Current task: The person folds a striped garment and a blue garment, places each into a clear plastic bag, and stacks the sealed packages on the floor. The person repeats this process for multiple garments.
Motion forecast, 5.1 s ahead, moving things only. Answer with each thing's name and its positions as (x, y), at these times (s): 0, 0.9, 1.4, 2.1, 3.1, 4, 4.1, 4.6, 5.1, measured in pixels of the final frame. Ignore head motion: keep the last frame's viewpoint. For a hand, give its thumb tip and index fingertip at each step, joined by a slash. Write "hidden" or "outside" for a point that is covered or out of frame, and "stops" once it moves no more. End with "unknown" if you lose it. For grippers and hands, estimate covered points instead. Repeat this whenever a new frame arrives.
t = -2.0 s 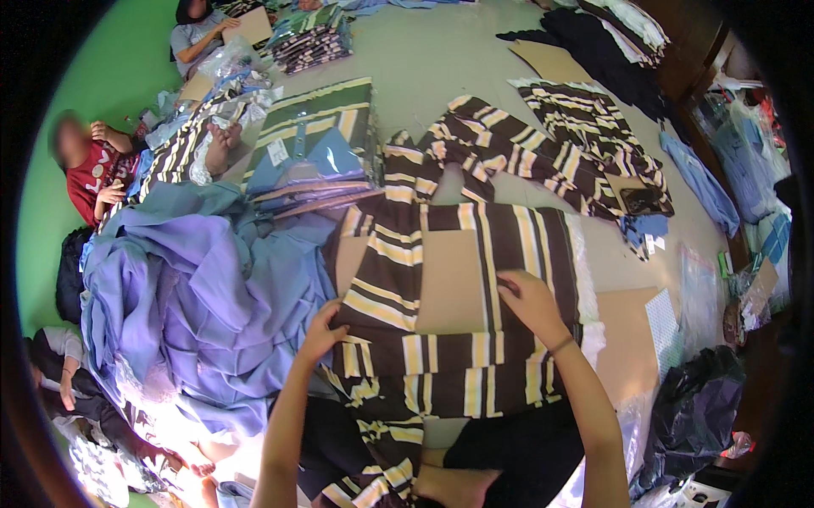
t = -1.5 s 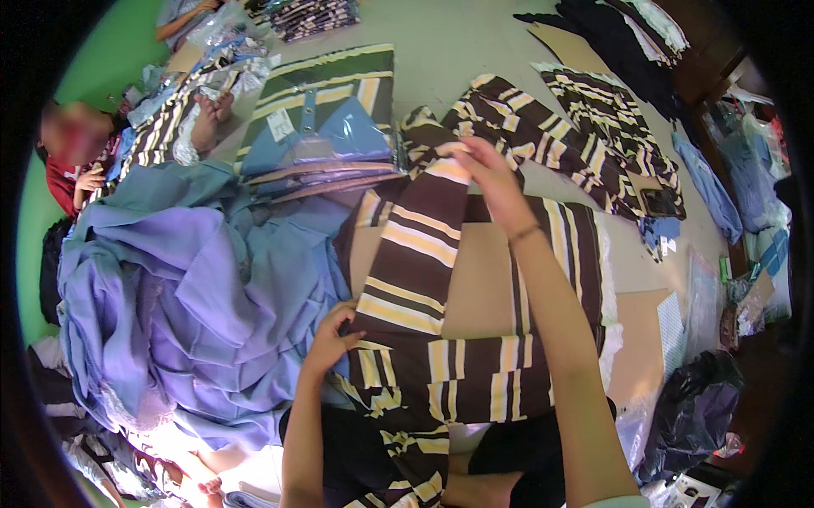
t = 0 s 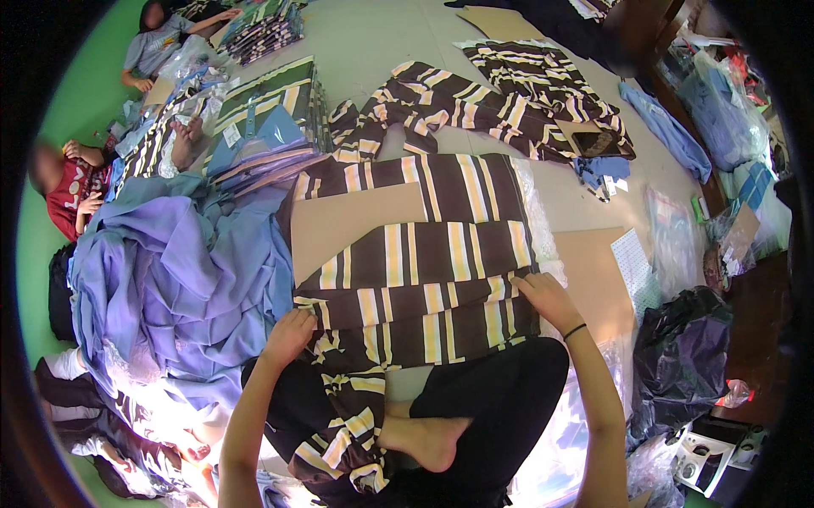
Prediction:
brown striped garment with blue collar: (413, 260) (417, 269) (408, 261) (378, 253) (413, 254) (409, 253) (416, 257) (400, 264) (377, 322)
left hand: (311, 330)/(312, 323) (312, 353)/(311, 347) (368, 275)/(355, 244) (378, 278)/(365, 239) (300, 264)/(306, 254) (303, 228)/(301, 214) (329, 276)/(337, 254) (348, 414)/(332, 399) (358, 464)/(341, 428)
right hand: (527, 293)/(519, 282) (548, 318)/(534, 305) (381, 180)/(379, 170) (371, 105)/(372, 101) (526, 228)/(519, 219) (528, 200)/(538, 200) (519, 215)/(522, 196) (382, 432)/(381, 416) (385, 490)/(372, 467)

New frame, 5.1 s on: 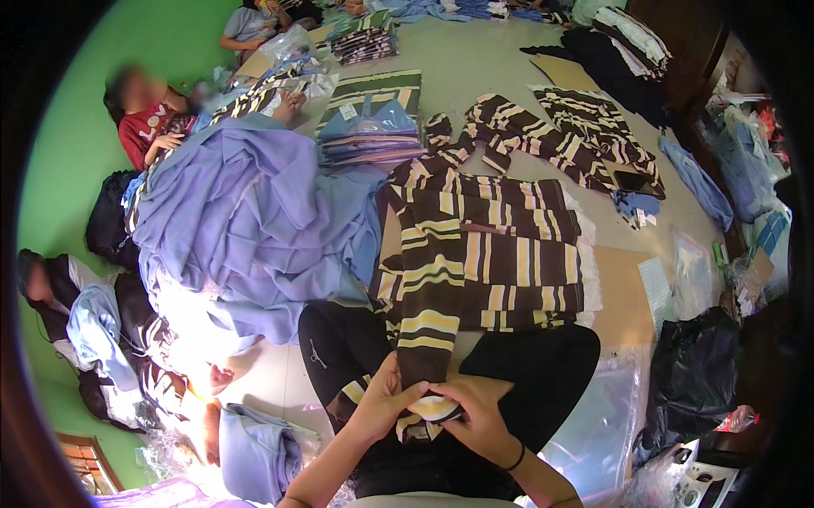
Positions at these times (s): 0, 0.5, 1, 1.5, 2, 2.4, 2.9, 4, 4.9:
brown striped garment with blue collar: (473, 248) (467, 253) (468, 247) (470, 248) (469, 237) (473, 234) (470, 244) (468, 238) (490, 241)
left hand: (423, 379)/(413, 346) (429, 410)/(415, 390) (433, 398)/(437, 386) (424, 415)/(439, 400) (419, 389)/(440, 366) (413, 257)/(423, 250) (412, 197)/(408, 192) (402, 281)/(393, 275) (369, 274)/(373, 257)
right hand: (434, 421)/(436, 384) (442, 415)/(439, 401) (458, 394)/(458, 382) (471, 416)/(466, 404) (467, 393)/(466, 380) (452, 244)/(451, 245) (442, 184)/(450, 181) (447, 285)/(441, 269) (583, 295)/(583, 290)

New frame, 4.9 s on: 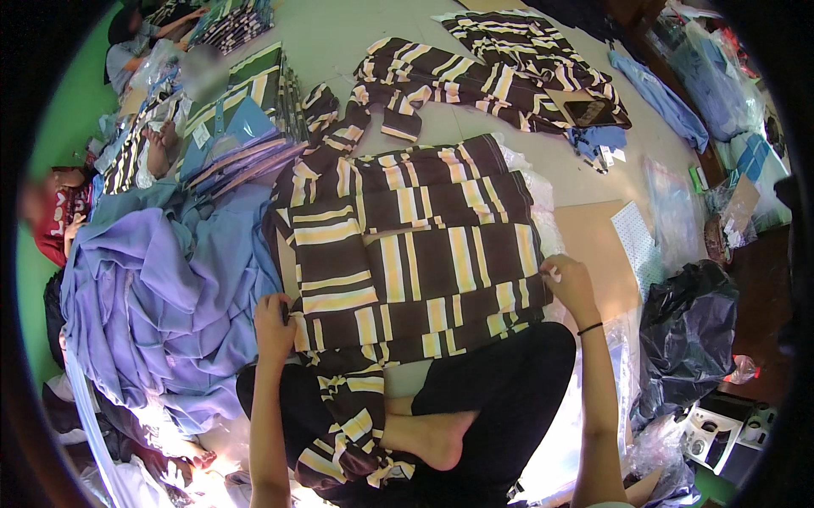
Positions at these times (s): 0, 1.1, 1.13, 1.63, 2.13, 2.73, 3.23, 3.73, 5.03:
brown striped garment with blue collar: (413, 241) (416, 247) (415, 247) (384, 247) (359, 273) (343, 270) (356, 274) (358, 272) (364, 261)
left hand: (287, 319)/(284, 299) (533, 316)/(539, 302) (532, 314)/(537, 301) (431, 306)/(440, 292) (324, 336)/(324, 327) (310, 350)/(308, 344) (286, 344)/(273, 340) (384, 239)/(388, 224) (435, 293)/(431, 283)
right hand: (549, 275)/(547, 269) (503, 192)/(505, 182) (506, 193)/(508, 184) (418, 168)/(416, 168) (325, 223)/(322, 207) (363, 281)/(357, 282) (359, 345)/(355, 346) (401, 351)/(404, 348) (436, 331)/(443, 338)

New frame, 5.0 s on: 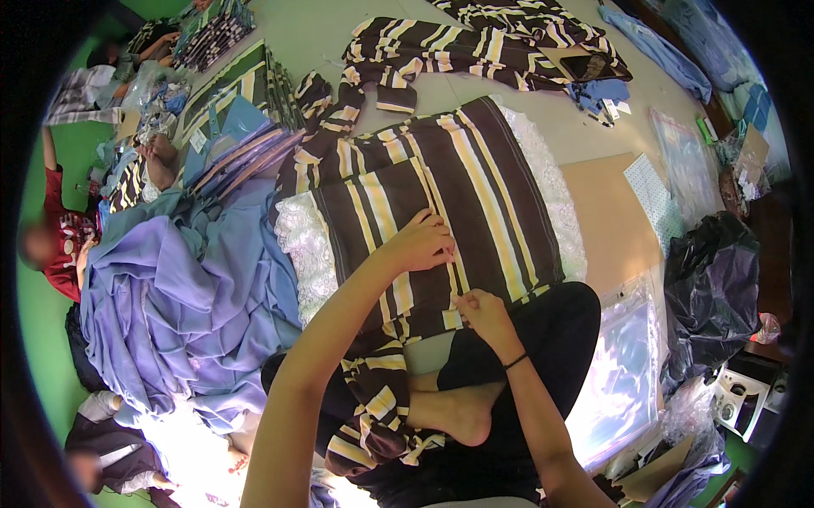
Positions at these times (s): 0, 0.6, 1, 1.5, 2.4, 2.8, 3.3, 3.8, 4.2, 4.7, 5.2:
brown striped garment with blue collar: (375, 239) (380, 248) (375, 251) (369, 246) (410, 237) (411, 241) (393, 255) (393, 258) (400, 248) (403, 243) (414, 254)
left hand: (451, 264)/(446, 254) (352, 206)/(334, 180) (334, 211)/(325, 191) (313, 215)/(308, 196) (426, 291)/(413, 269) (400, 264)/(374, 234) (340, 293)/(338, 299) (376, 279)/(373, 273) (400, 296)/(404, 288) (405, 275)/(365, 223) (318, 294)/(326, 275)
right hand: (456, 302)/(464, 309) (393, 329)/(380, 335) (367, 332)/(361, 335) (378, 315)/(378, 316) (429, 269)/(419, 262) (410, 282)/(425, 255) (406, 289)/(413, 258) (403, 292)/(407, 263) (409, 288)/(410, 260) (412, 285)/(415, 253) (434, 301)/(432, 264)

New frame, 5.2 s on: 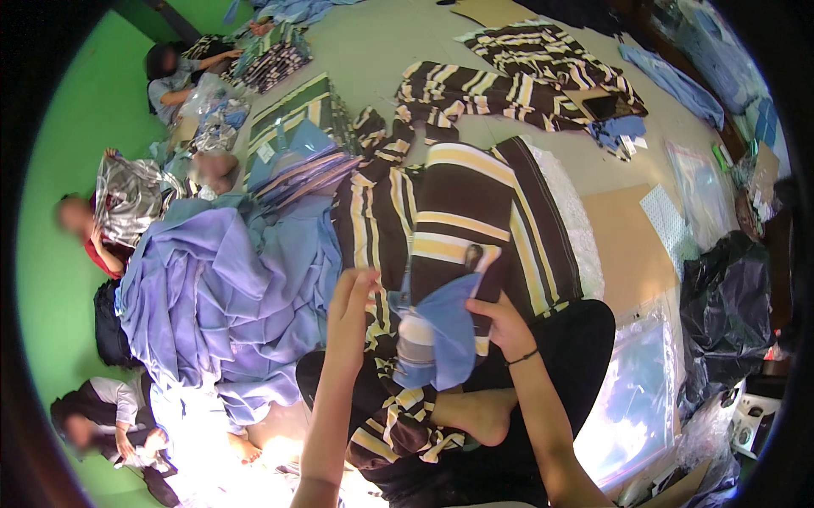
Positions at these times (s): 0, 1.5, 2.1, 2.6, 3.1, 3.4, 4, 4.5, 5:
brown striped garment with blue collar: (452, 264) (482, 324) (443, 370) (437, 378) (487, 352) (471, 382) (494, 351) (536, 297) (583, 283)
left hand: (371, 282)/(377, 271) (458, 409)/(436, 367) (410, 381)/(401, 329) (378, 345)/(376, 311) (344, 312)/(379, 312) (367, 310)/(379, 338) (368, 296)/(381, 296) (389, 344)/(403, 334) (462, 390)/(487, 390)
right hand: (466, 305)/(466, 276) (508, 404)/(495, 349) (481, 426)/(468, 382) (474, 429)/(462, 384) (498, 415)/(483, 377) (515, 406)/(494, 375) (522, 403)/(504, 366) (538, 373)/(523, 318) (585, 358)/(586, 294)

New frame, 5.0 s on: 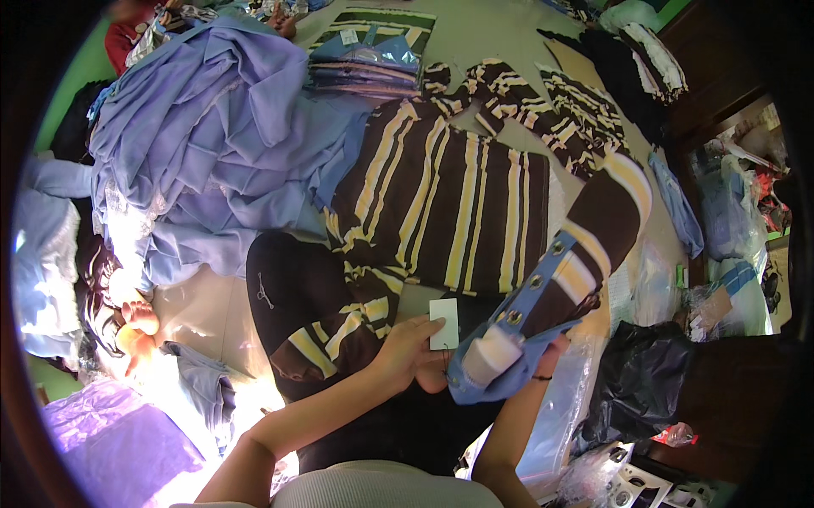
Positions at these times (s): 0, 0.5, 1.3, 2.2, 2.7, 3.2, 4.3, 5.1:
brown striped garment with blue collar: (566, 273) (516, 261) (512, 227) (499, 223) (498, 224) (533, 237) (501, 266) (476, 268)
clear plastic bag: hidden hidden (548, 411) (536, 412) (550, 404) (622, 264) (419, 163) (439, 146)
left hand: (439, 315)/(454, 328) (452, 295)/(464, 291) (537, 383)/(541, 386) (545, 364)/(547, 361) (566, 385)/(564, 386) (562, 234)/(566, 233) (466, 236)/(463, 226) (450, 197)/(448, 194)
right hand: (537, 340)/(549, 294) (507, 321)/(505, 297) (495, 247)/(508, 238) (484, 245)/(494, 232) (483, 245)/(499, 234) (513, 258)/(518, 252) (506, 295)/(509, 282) (495, 295)/(487, 282)

